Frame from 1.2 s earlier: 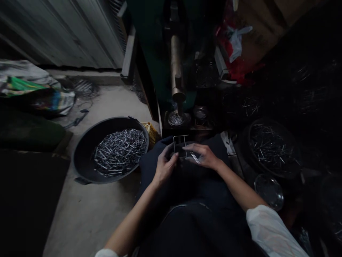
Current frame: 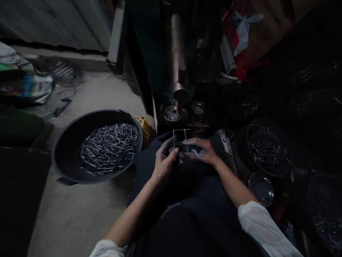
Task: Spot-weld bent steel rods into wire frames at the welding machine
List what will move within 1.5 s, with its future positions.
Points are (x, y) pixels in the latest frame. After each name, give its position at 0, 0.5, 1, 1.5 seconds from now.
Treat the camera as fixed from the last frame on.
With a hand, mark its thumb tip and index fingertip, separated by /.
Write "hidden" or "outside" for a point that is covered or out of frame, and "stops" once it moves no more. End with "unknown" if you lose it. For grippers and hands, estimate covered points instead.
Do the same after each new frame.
bent steel wire frame: (180, 140) (176, 134) (174, 128) (173, 126)
handful of short straight rods: (196, 153) (194, 147) (191, 141) (190, 138)
left hand: (180, 149)/(175, 136) (176, 144)/(172, 132) (175, 136)/(171, 125) (174, 134)/(170, 122)
right hand: (187, 156)/(184, 144) (184, 151)/(180, 139) (182, 144)/(178, 132) (181, 142)/(177, 130)

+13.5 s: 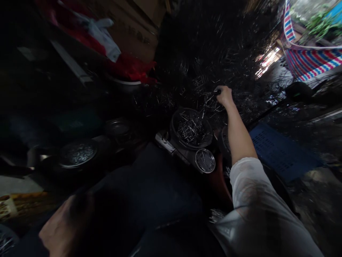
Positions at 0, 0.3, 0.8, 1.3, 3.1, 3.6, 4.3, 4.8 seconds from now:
bundle of bent steel rods: (213, 102) (211, 93) (211, 113) (132, 228) (126, 225) stops
bent steel wire frame: hidden hidden hidden hidden hidden (55, 219) (69, 204) (42, 211)
handful of short straight rods: hidden hidden hidden hidden (205, 159) (205, 160) (151, 158) (90, 204)
left hand: (96, 198)/(103, 194) (90, 194)/(90, 200) (91, 196)/(86, 205) (47, 244)/(54, 246) unknown
right hand: (219, 95)/(213, 92) (226, 81)/(222, 78) (233, 94)/(220, 87) (136, 209)/(122, 205) (204, 163)/(206, 161) (205, 162)/(206, 161) (143, 168)/(140, 163) (72, 218)/(49, 217)

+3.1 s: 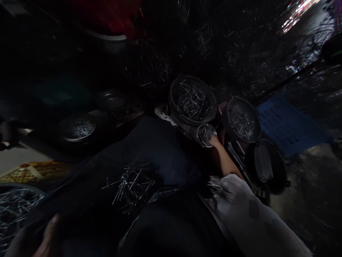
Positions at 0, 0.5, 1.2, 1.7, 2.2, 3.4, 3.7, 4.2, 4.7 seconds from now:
bent steel wire frame: hidden (56, 188) (65, 175) (36, 182) (32, 182) (10, 184) (1, 183) outside outside
handful of short straight rods: (207, 134) (207, 135) (146, 132) (87, 177) (85, 176) (76, 175) (70, 172) (59, 174) (58, 174)
right hand: (206, 138)/(208, 136) (206, 137)/(208, 136) (138, 143)/(135, 138) (72, 188)/(45, 188) (67, 191)/(48, 184) (56, 193)/(30, 187) (49, 190)/(23, 185) (36, 193)/(8, 190) (35, 195)/(11, 189)

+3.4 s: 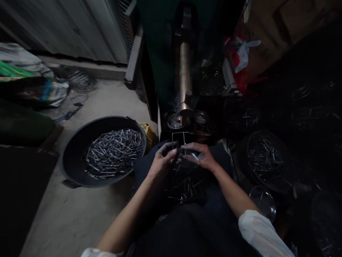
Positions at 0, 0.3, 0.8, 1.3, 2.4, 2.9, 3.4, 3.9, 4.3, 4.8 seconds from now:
bent steel wire frame: (178, 142) (178, 140) (177, 137) (177, 137) (176, 117) (175, 119) hidden hidden hidden hidden
bent steel wire frame: hidden hidden hidden hidden hidden hidden hidden hidden (160, 159) (180, 150)
handful of short straight rods: (195, 157) (195, 154) (194, 152) (193, 152) (197, 130) (211, 138) (214, 145) (209, 154) (218, 151) (199, 167)
left hand: (178, 151)/(176, 143) (177, 148)/(175, 142) (176, 145)/(175, 139) (176, 146)/(175, 140) (178, 122)/(175, 121) (176, 123)/(172, 123) (134, 148)/(133, 150) (179, 173)/(179, 173) (164, 158)/(162, 159) (179, 155)/(174, 151)
right hand: (184, 159)/(182, 149) (184, 156)/(181, 146) (184, 154)/(181, 145) (183, 154)/(180, 145) (187, 127)/(186, 128) (203, 138)/(202, 135) (209, 149)/(210, 146) (206, 157)/(208, 157) (211, 154)/(213, 155) (189, 166)/(184, 158)

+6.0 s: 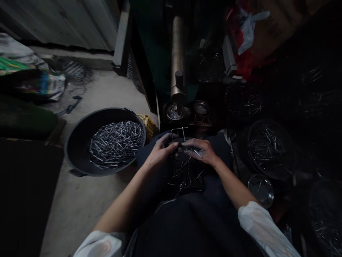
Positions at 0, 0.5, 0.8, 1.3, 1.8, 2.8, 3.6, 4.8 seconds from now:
bent steel wire frame: (178, 138) (177, 135) (175, 133) (173, 128) (172, 125) (166, 104) hidden hidden
handful of short straight rods: (196, 152) (196, 151) (195, 148) (194, 143) (192, 139) (194, 120) (206, 138) (193, 155)
left hand: (181, 143)/(179, 138) (179, 141)/(178, 136) (178, 138)/(176, 134) (175, 132)/(174, 128) (174, 130)/(175, 125) (167, 109)/(167, 105) (180, 167)/(181, 168) (176, 133)/(175, 137)
right hand: (186, 153)/(182, 145) (184, 151)/(181, 144) (183, 149)/(179, 142) (182, 144)/(178, 137) (179, 141)/(176, 135) (185, 119)/(187, 116) (202, 141)/(201, 135) (182, 158)/(178, 148)

